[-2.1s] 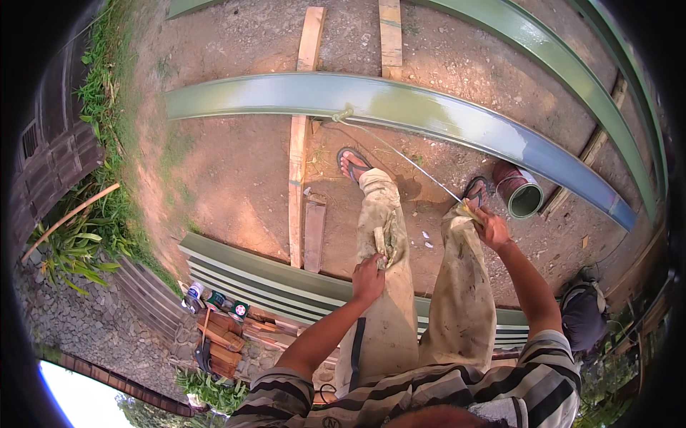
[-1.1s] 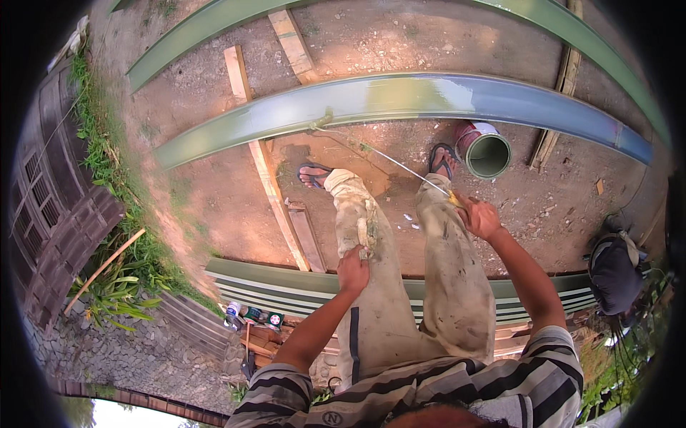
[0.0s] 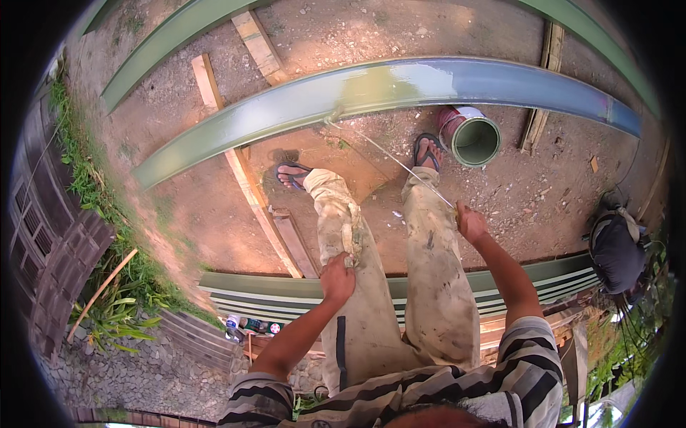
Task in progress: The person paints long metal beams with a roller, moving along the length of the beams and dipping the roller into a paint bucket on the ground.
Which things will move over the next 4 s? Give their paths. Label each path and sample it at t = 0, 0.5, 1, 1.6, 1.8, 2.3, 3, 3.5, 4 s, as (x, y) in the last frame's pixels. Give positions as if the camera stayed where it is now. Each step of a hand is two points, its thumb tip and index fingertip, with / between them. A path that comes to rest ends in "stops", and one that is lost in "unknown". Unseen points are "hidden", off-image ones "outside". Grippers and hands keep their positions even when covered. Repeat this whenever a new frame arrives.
long-handled paint roller: (397, 162) (411, 151) (252, 161) (179, 184) (214, 168) (278, 129) (186, 160) (140, 185) (184, 156)
paint-stained rag and brush bundle: (349, 240) (345, 238) (327, 240) (297, 231) (298, 233) (287, 230) (244, 222) (235, 221) (222, 220)
left hand: (347, 269)/(347, 256) (346, 267)/(345, 256) (331, 269)/(325, 255) (306, 260)/(301, 246) (305, 259)/(300, 246) (292, 258)/(288, 245) (250, 250)/(248, 236) (239, 246)/(239, 231) (226, 241)/(227, 231)
right hand: (459, 216)/(461, 206) (481, 204)/(480, 192) (317, 167)/(318, 161) (215, 181)/(214, 175) (262, 175)/(257, 161) (348, 149)/(345, 126) (213, 157)/(214, 140) (152, 181)/(156, 170) (195, 159)/(193, 144)

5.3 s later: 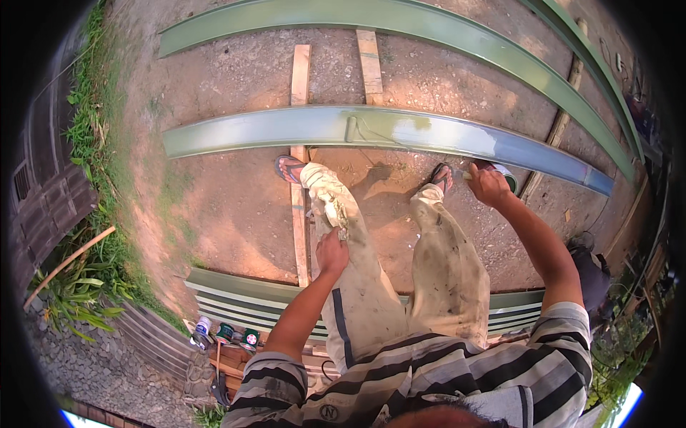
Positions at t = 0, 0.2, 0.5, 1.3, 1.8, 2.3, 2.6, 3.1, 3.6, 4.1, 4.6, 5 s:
long-handled paint roller: (412, 149) (495, 166) (509, 167) (227, 142) (201, 148) (411, 138) (527, 172) (491, 153) (311, 108) (182, 132) (214, 120) (384, 112)
paint-stained rag and brush bundle: (336, 216) (357, 228) (407, 227) (371, 231) (370, 238) (392, 236) (411, 234) (418, 235) (393, 236) (371, 233) (376, 236) (401, 237)
left hand: (343, 241)/(339, 230) (363, 251)/(361, 239) (393, 256)/(394, 242) (382, 250)/(379, 238) (382, 252)/(376, 242) (402, 255)/(398, 243) (418, 257)/(413, 245) (425, 256)/(420, 246) (403, 250)/(396, 241) (383, 246)/(377, 238) (388, 248)/(381, 238) (413, 252)/(407, 240)
right hand: (469, 182)/(473, 166) (538, 202)/(542, 190) (549, 202)/(553, 190) (262, 146)/(276, 133) (221, 148)/(237, 139) (472, 171)/(477, 157) (562, 210)/(568, 199) (542, 183)/(550, 176) (368, 112)/(383, 97) (201, 123)/(218, 110) (244, 114)/(265, 98) (447, 130)/(457, 114)

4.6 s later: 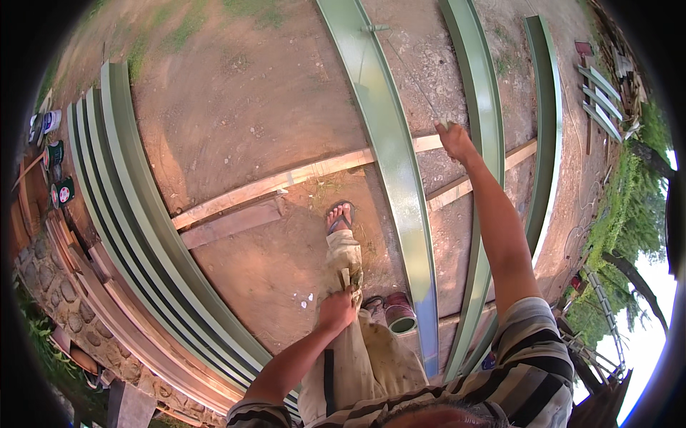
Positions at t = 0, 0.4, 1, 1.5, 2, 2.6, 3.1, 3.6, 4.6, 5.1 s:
long-handled paint roller: (413, 77) (442, 230) (441, 344) (427, 325) (427, 288) (430, 339) (426, 338) (428, 333) (402, 355) (404, 361)
paint-stained rag and brush bundle: (349, 284) (350, 298) (384, 344) (368, 348) (367, 346) (364, 348) (367, 355) (381, 366) (375, 367) (373, 365)
left hand: (352, 302)/(351, 289) (347, 316)/(350, 303) (370, 356)/(376, 350) (360, 359)/(363, 350) (360, 355)/(362, 346) (356, 360)/(359, 351) (359, 368)/(360, 360) (373, 376)/(375, 370) (369, 376)/(370, 368) (368, 371)/(368, 366)
right hand: (433, 119)/(444, 136) (452, 276)/(457, 273) (441, 372)/(445, 370) (427, 359)/(429, 358) (428, 328)/(429, 327) (434, 369)/(436, 369) (427, 364)/(430, 362) (427, 357)/(430, 354) (397, 374)/(394, 373) (398, 388)/(396, 385)

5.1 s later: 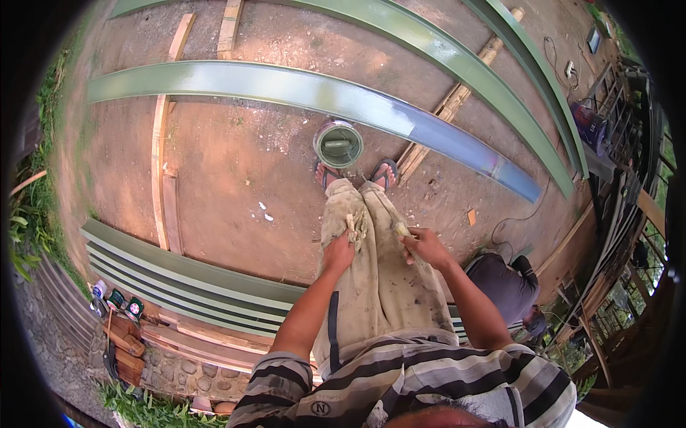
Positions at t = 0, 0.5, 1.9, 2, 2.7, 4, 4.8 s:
long-handled paint roller: (373, 190) (374, 193) (525, 195) (522, 193) (504, 179) (454, 155) (508, 186)
paint-stained rag and brush bundle: (355, 228) (348, 232) (423, 243) (426, 244) (411, 231) (383, 209) (407, 221)
left hand: (351, 241)/(352, 233) (342, 246)/(345, 236) (417, 250)/(414, 244) (419, 250)/(417, 244) (408, 251)/(407, 240) (383, 229)/(379, 218) (405, 240)/(401, 230)
right hand: (403, 239)/(406, 236) (395, 246)/(395, 241) (544, 220)/(546, 222) (542, 220)/(545, 222) (525, 209)/(530, 212) (492, 196)/(502, 200) (534, 215)/(540, 215)

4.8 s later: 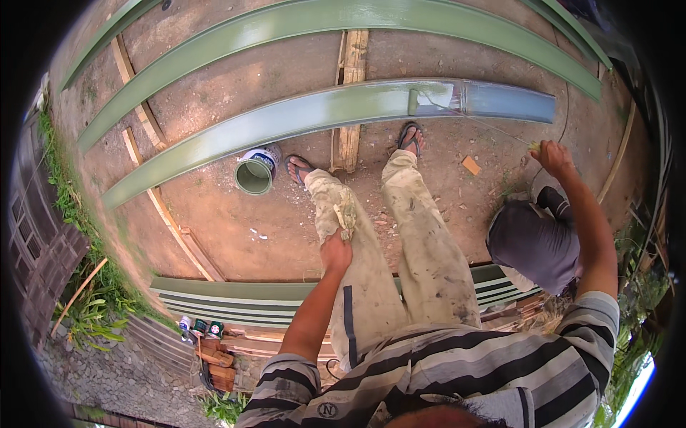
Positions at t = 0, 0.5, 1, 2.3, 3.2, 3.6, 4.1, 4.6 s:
long-handled paint roller: (479, 121) (373, 123) (488, 120) (314, 131) (231, 162) (293, 194) (274, 210) (281, 208)
paint-stained rag and brush bundle: (344, 218) (347, 217) (348, 217) (348, 216) (316, 223) (314, 222) (321, 224) (321, 222)
left hand: (345, 241)/(342, 230) (350, 241)/(346, 229) (350, 242)/(345, 231) (353, 240)/(346, 230) (323, 241)/(323, 231) stops
right hand: (531, 152)/(544, 148) (425, 144)/(437, 139) (539, 148)/(550, 146) (368, 140)/(380, 127) (279, 178)/(290, 164) (333, 227)/(347, 217) (304, 251)/(316, 252) (313, 257)/(327, 251)

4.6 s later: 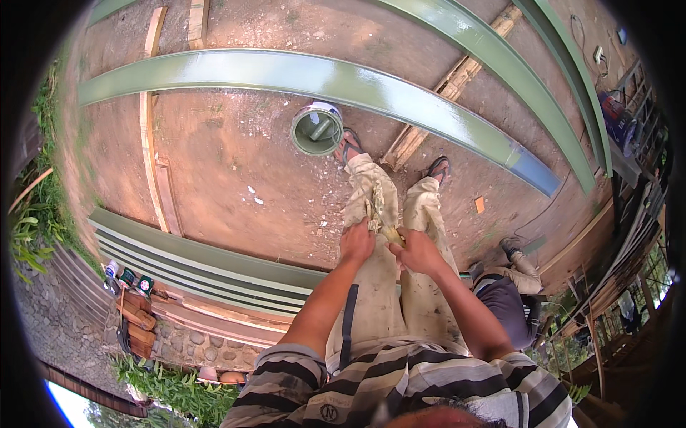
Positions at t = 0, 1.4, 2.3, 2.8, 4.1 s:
long-handled paint roller: (361, 182) (367, 189) (486, 215) (523, 218) (519, 180)
paint-stained rag and brush bundle: (373, 210) (373, 215) (381, 209) (411, 153) (414, 215)
left hand: (369, 233)/(367, 220) (368, 236)/(366, 224) (374, 228)/(369, 216) (385, 172)/(371, 163) (439, 218)/(401, 200)
right hand: (389, 247)/(398, 244) (392, 258)/(391, 256) (478, 269)/(468, 269) (503, 225)/(497, 223) (510, 178)/(501, 176)

